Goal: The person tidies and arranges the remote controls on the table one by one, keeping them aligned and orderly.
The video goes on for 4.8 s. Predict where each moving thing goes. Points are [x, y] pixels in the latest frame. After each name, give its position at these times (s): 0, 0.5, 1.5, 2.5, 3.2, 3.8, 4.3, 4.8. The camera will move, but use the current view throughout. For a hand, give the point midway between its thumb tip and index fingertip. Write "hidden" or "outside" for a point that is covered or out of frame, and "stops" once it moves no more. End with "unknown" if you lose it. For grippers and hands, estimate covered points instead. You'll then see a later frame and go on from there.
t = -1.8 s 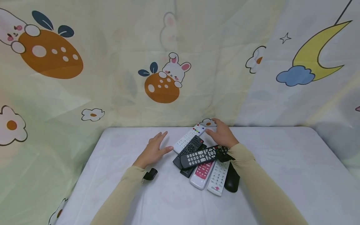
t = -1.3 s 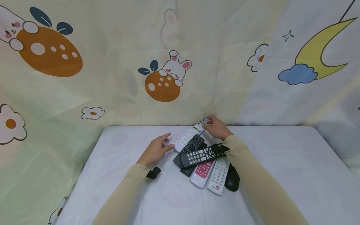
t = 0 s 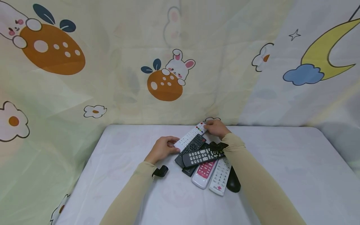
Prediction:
white remote control: [191, 137] [189, 135] [183, 133] [169, 138] [159, 143] [149, 150] [144, 155] [142, 156]
left hand: [180, 145] [178, 144] [169, 142] [155, 150] [145, 158] [136, 166] [133, 171] [133, 172]
right hand: [206, 125] [206, 123] [202, 121] [188, 123] [176, 126] [165, 131] [158, 135] [154, 137]

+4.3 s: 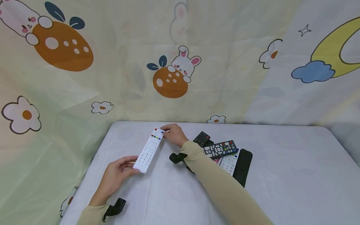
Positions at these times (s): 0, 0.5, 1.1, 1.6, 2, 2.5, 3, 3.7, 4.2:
left hand: [139, 166] [138, 167] [139, 169] [138, 170] [138, 170] [135, 166] [136, 159] [144, 152] [150, 151]
right hand: [163, 132] [159, 134] [156, 136] [156, 137] [156, 137] [154, 133] [154, 130] [160, 130] [172, 130]

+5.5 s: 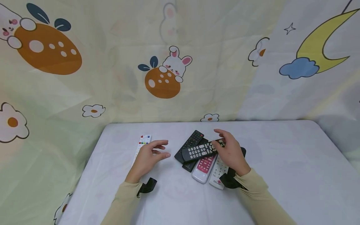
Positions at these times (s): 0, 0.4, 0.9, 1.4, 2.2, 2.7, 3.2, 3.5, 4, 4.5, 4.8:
black remote with white buttons: [207, 149] [207, 149] [207, 149] [206, 149] [206, 150] [205, 150] [200, 148] [196, 148] [188, 149] [180, 152] [176, 153]
left hand: [170, 150] [175, 150] [179, 151] [182, 153] [186, 156] [186, 157] [180, 158] [178, 159] [171, 164] [165, 169] [163, 171]
right hand: [216, 136] [224, 138] [229, 142] [230, 144] [231, 143] [229, 141] [224, 138] [220, 136] [211, 134] [201, 133] [196, 133]

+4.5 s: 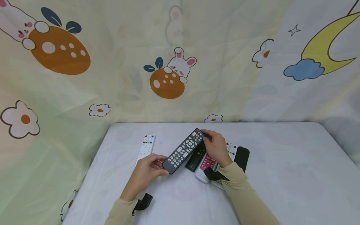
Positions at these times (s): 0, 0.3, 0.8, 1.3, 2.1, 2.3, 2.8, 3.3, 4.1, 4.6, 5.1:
black remote with white buttons: [184, 151] [180, 152] [174, 153] [169, 154] [163, 153] [162, 154] stops
left hand: [169, 168] [167, 169] [163, 172] [161, 173] [157, 172] [157, 173] [156, 174] [156, 175] [155, 177] [154, 175] [158, 166]
right hand: [204, 134] [199, 133] [191, 132] [183, 132] [172, 130] [171, 131] [169, 134] [168, 135] [168, 135] [170, 135] [177, 132]

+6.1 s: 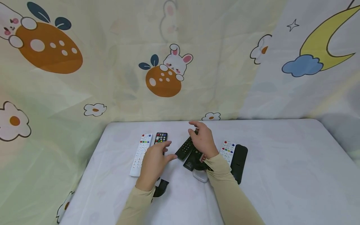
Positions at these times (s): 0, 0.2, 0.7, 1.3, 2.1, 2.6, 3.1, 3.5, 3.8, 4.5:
short black remote with dark buttons: [188, 145] [188, 145] [188, 145] [188, 145] [188, 144] [188, 144] [186, 143] [184, 144] [183, 145] [179, 148]
left hand: [175, 150] [178, 150] [180, 152] [181, 154] [181, 155] [180, 155] [179, 154] [179, 155] [178, 156] [175, 161]
right hand: [190, 126] [192, 125] [198, 125] [200, 127] [197, 130] unknown

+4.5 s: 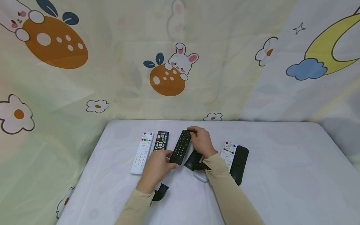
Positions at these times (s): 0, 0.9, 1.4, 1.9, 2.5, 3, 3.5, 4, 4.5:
short black remote with dark buttons: [181, 148] [176, 154] [175, 156] stops
left hand: [177, 161] [173, 168] [173, 171] [173, 173] [173, 175] [173, 174] [172, 174] [173, 168] [175, 166]
right hand: [190, 130] [182, 135] [181, 137] [180, 139] [179, 139] [179, 140] [179, 139] [181, 136] [184, 133]

